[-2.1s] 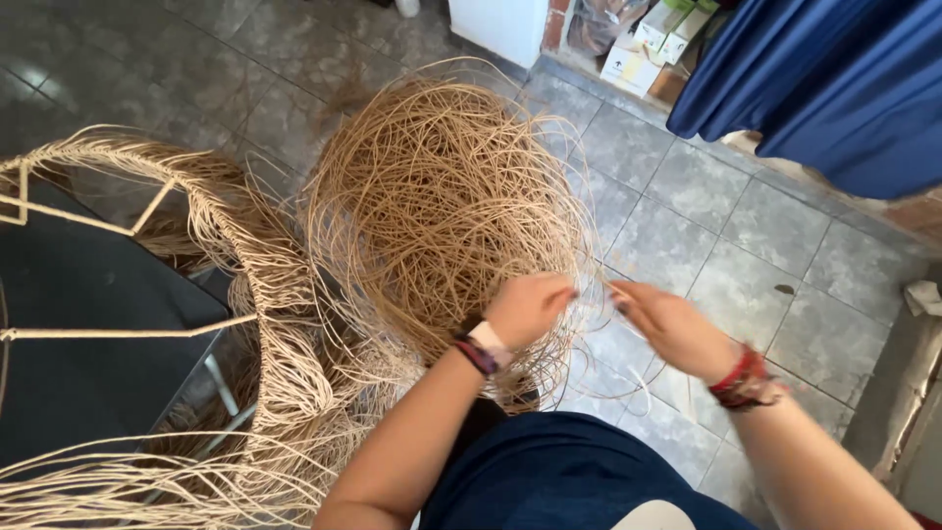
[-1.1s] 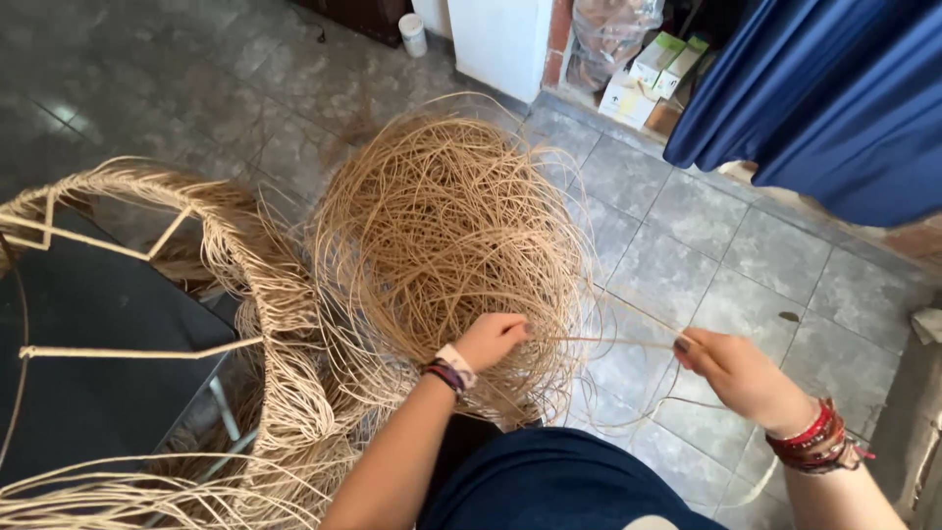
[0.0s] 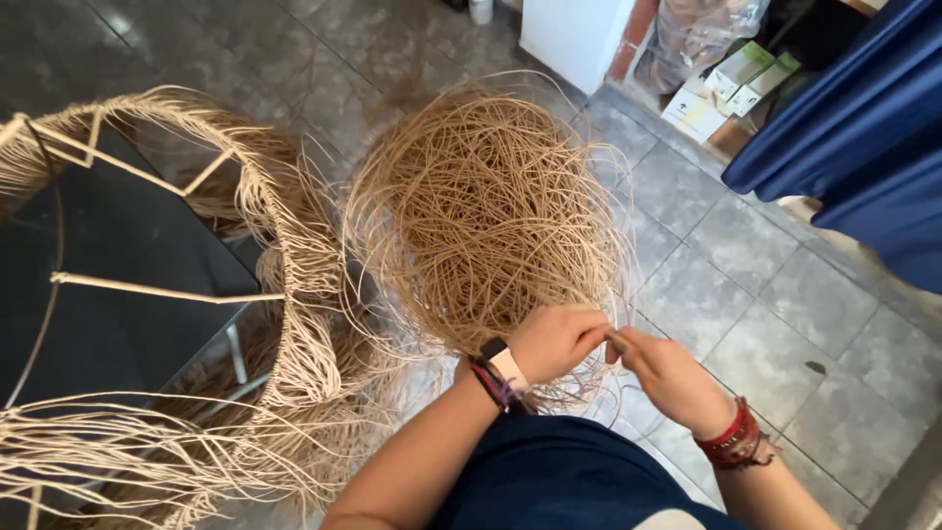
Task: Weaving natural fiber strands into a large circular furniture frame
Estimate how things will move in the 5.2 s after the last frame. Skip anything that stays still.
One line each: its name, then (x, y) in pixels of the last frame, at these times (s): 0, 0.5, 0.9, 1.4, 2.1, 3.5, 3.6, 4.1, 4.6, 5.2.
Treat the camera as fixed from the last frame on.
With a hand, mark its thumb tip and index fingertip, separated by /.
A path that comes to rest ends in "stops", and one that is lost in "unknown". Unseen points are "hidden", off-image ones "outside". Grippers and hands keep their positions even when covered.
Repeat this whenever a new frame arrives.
long tan fiber strand: (612, 337) (594, 256) (576, 196) (580, 233) (592, 178) (623, 58) (652, 45) (707, 87) (669, 127) (556, 164)
left hand: (606, 333)/(608, 337) (568, 246)/(572, 256) (565, 194)/(578, 196) (544, 227)/(554, 224) (583, 174)/(580, 187) (556, 43)/(550, 65) (567, 39)/(553, 59) (605, 66)/(591, 96) (654, 99)/(651, 122) (511, 166)/(506, 161)
right hand: (620, 349)/(609, 355) (614, 273)/(605, 277) (582, 204)/(570, 203) (608, 248)/(605, 253) (595, 190)/(591, 203) (670, 61)/(674, 87) (693, 68)/(696, 89) (766, 118)/(762, 135) (693, 150)/(674, 168) (612, 170)/(602, 187)

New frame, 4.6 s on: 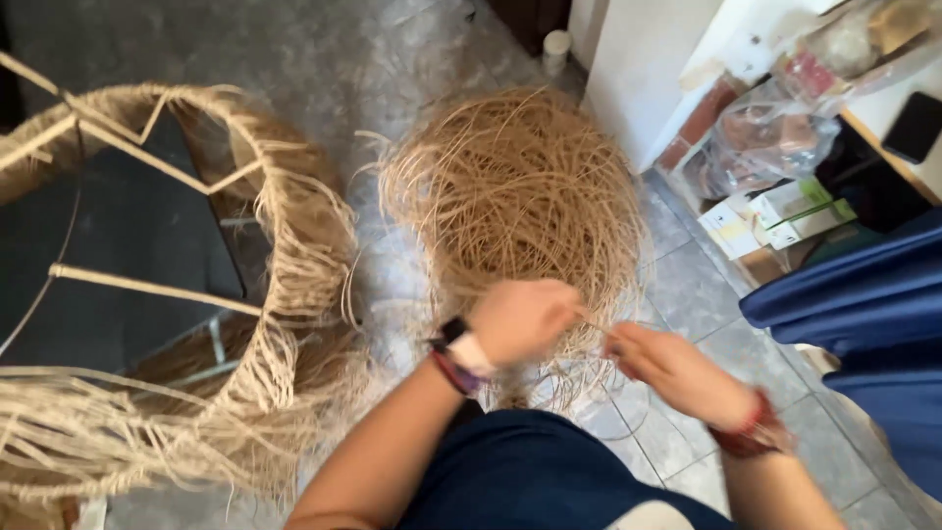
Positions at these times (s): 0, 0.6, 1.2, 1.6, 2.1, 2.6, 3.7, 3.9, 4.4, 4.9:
long tan fiber strand: (596, 324) (484, 319) (325, 391) (220, 452) (168, 493) (170, 474) (113, 481) (104, 509) (92, 509) (71, 434)
left hand: (576, 303)/(573, 320) (427, 320)/(425, 313) (226, 431)/(213, 433) (178, 455)/(181, 442) (120, 516)/(118, 497) (48, 504)/(44, 493) outside outside/(27, 528) outside/(70, 496) (87, 452)/(39, 421)
right hand: (618, 350)/(601, 356) (544, 335)/(536, 342) (405, 387)/(415, 389) (254, 466)/(260, 478) (199, 505)/(218, 510) (278, 445)/(285, 454) (159, 469)/(169, 444) (132, 502)/(128, 490) (99, 500)/(119, 497) (82, 434)/(95, 435)

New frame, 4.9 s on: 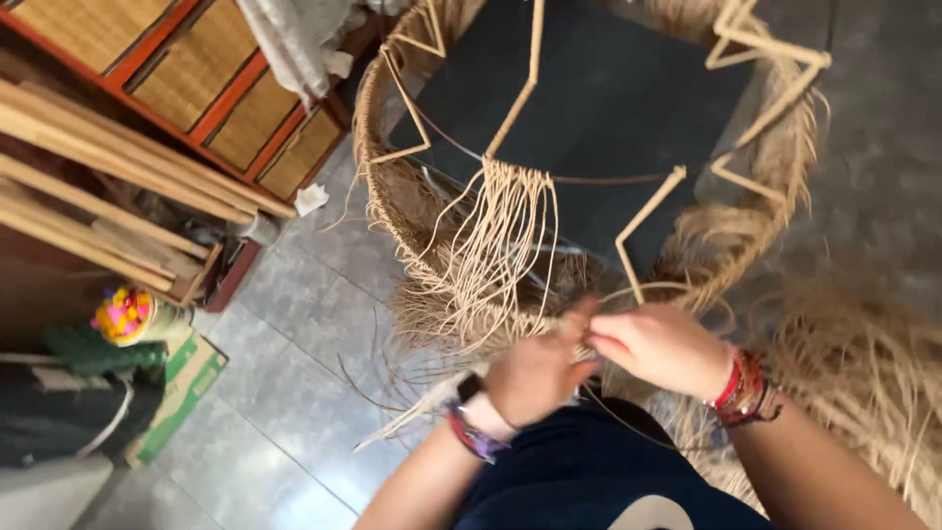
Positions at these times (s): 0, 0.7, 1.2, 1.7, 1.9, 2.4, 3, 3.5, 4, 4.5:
long tan fiber strand: (589, 331) (616, 273) (636, 272) (636, 236) (611, 180) (604, 196) (618, 198) (609, 204) (601, 212) (587, 221)
left hand: (596, 370)/(592, 301) (541, 325)/(536, 337) (604, 297)/(604, 294) (608, 253)/(611, 242) (596, 216)/(593, 188) (577, 215)/(576, 217) (613, 186)/(609, 184) (613, 261)/(610, 275) (622, 264)/(629, 268) (612, 296)/(615, 314)
right hand: (596, 343)/(582, 338) (705, 256)/(687, 258) (691, 253)/(665, 257) (681, 224)/(671, 235) (646, 179)/(627, 179) (607, 207)/(613, 155) (631, 210)/(628, 194) (625, 217)/(617, 217) (607, 213)/(605, 221) (598, 220)/(591, 225)

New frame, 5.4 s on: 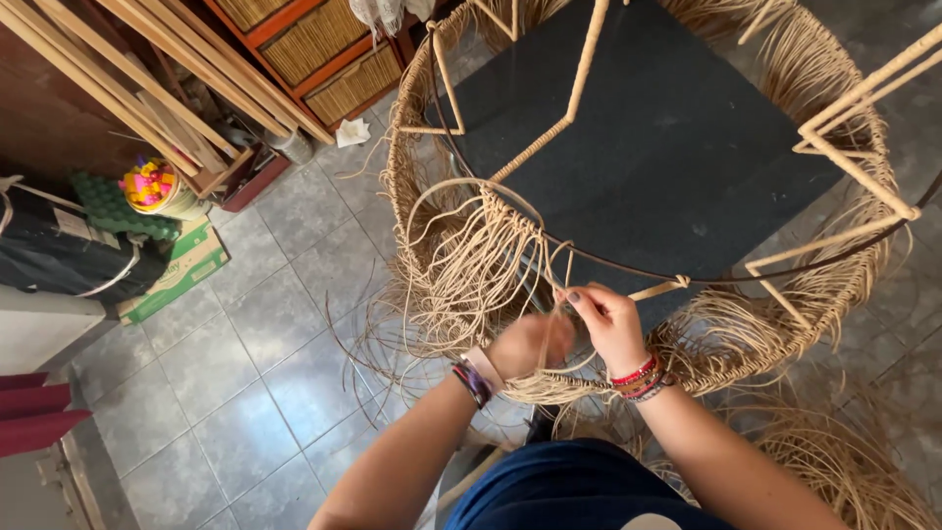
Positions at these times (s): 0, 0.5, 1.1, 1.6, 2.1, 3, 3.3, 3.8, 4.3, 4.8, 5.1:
long tan fiber strand: (559, 290) (558, 290) (553, 289) (555, 291) (547, 279) (554, 250) (552, 248) (549, 258) (561, 271) (510, 266) (526, 280)
left hand: (563, 345)/(565, 347) (548, 357)/(550, 347) (554, 335)/(546, 345) (511, 360)/(499, 360) (528, 315)/(547, 300) (547, 207)/(548, 219) (549, 176)/(549, 195) (514, 193)/(526, 212) (555, 317)/(573, 319) (495, 337)/(499, 299) (498, 354)/(504, 350)
right hand: (565, 291)/(556, 294) (568, 295)/(559, 296) (568, 296)/(556, 295) (567, 303)/(557, 301) (556, 301)/(547, 297) (561, 291)/(551, 281) (559, 311)/(552, 301) (556, 322)/(547, 318) (577, 277)/(581, 264) (534, 239)/(537, 229) (563, 296)/(585, 245)

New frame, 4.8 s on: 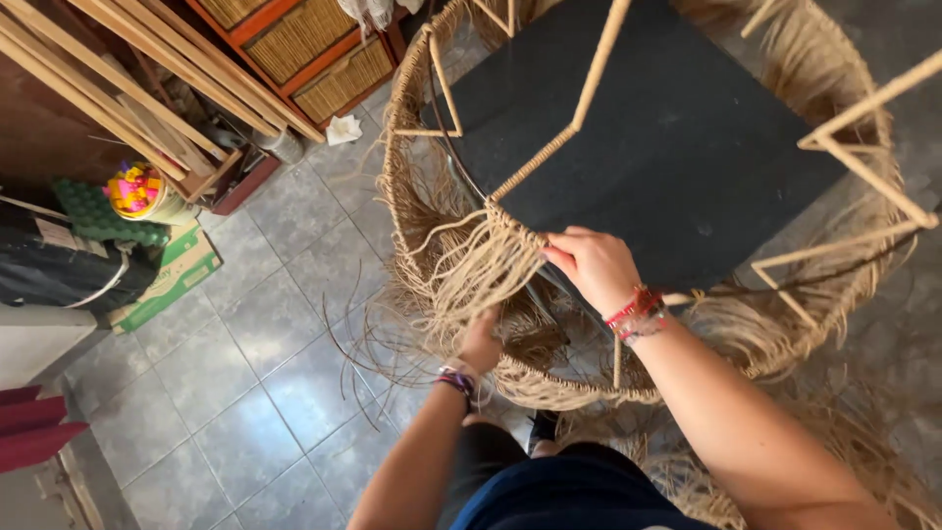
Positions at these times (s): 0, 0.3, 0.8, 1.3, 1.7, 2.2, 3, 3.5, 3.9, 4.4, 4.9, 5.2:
long tan fiber strand: (518, 280) (535, 295) hidden hidden hidden hidden hidden hidden hidden hidden hidden hidden
left hand: (501, 343)/(504, 305) (505, 362)/(511, 356) outside outside outside outside outside outside outside outside outside outside
right hand: (543, 252)/(545, 240) (574, 310)/(596, 259) outside outside outside outside outside outside outside outside outside outside

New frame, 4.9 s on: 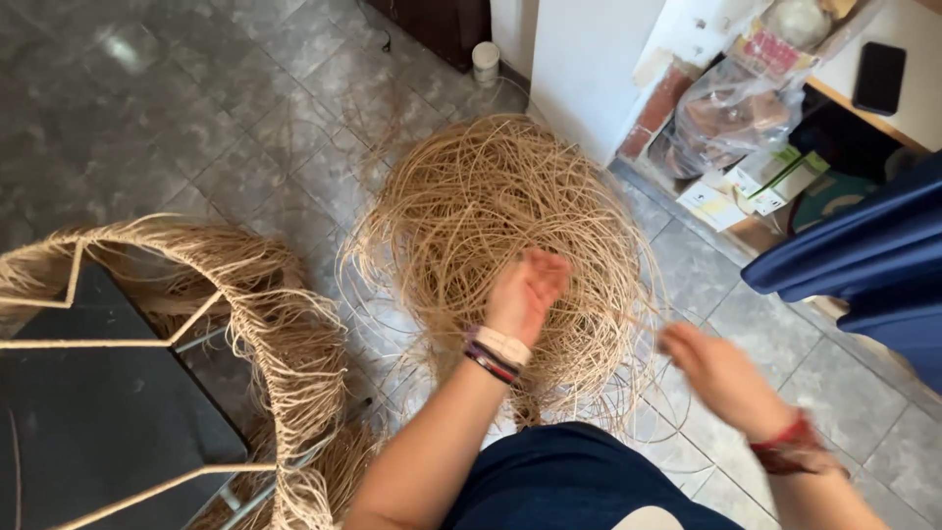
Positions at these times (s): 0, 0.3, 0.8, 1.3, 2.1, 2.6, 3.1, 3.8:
long tan fiber strand: (618, 302) (610, 295) (600, 310) (588, 302) (607, 285) (599, 290) (548, 256) (613, 290)
left hand: (525, 254)/(541, 255) (516, 254)/(534, 255) (532, 269)/(547, 280) (503, 267)/(512, 258) (570, 276)/(578, 263) (559, 258)/(561, 263) (556, 263)/(566, 256) (590, 262)/(592, 265)
right hand: (661, 344)/(663, 353) (649, 336)/(640, 351) (656, 328)/(634, 363) (676, 319)/(661, 319) (648, 307)/(629, 322) (657, 317)/(643, 320) (684, 293)/(653, 285) (655, 308)/(644, 320)

